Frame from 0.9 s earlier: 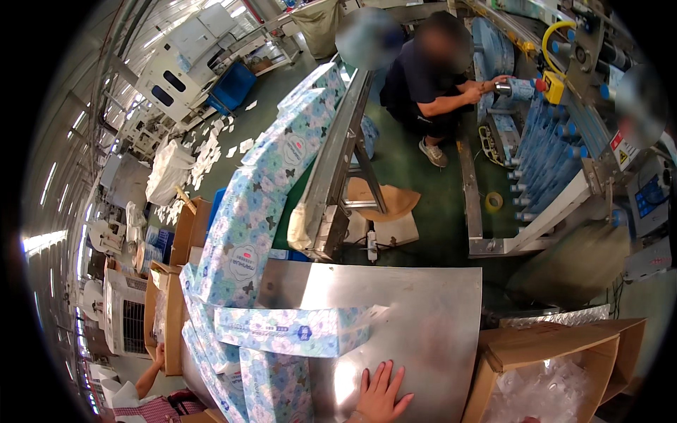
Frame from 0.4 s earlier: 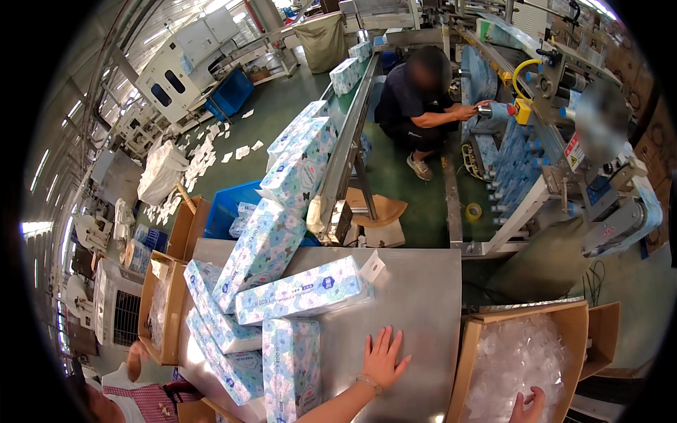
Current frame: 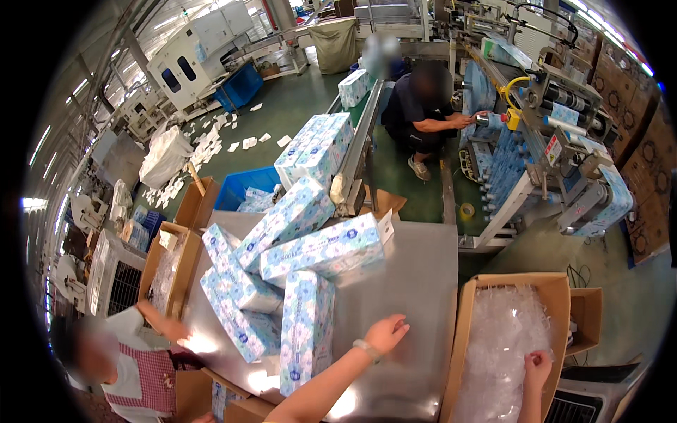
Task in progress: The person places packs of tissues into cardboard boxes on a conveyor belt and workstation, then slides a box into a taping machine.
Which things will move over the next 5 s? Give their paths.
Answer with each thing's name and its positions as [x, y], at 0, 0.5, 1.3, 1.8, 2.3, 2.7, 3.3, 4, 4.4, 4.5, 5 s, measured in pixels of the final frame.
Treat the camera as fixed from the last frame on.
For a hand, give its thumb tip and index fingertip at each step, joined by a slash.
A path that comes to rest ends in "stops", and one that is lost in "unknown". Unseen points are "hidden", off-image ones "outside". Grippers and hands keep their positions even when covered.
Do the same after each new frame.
blue floral tissue pack: [307, 330] [307, 330] [307, 330] [307, 330] [337, 362] [331, 406] outside outside outside outside outside
blue floral tissue pack: [323, 250] [323, 250] [323, 250] [323, 250] [343, 262] [335, 315] [234, 404] outside outside outside outside
brown cardboard box: [250, 412] [250, 412] [250, 412] [250, 412] [250, 412] [250, 412] [250, 412] [250, 412] outside outside outside
left hand: [408, 331]/[403, 317] outside outside outside [319, 395]/[315, 366] [313, 411]/[319, 396] outside outside outside outside outside
right hand: [528, 355]/[532, 355] [497, 363]/[505, 336] outside [310, 378]/[271, 358] [357, 257]/[334, 224] [350, 335]/[320, 293] outside/[212, 419] outside/[260, 415] [277, 406]/[272, 396] [288, 409]/[287, 400] outside

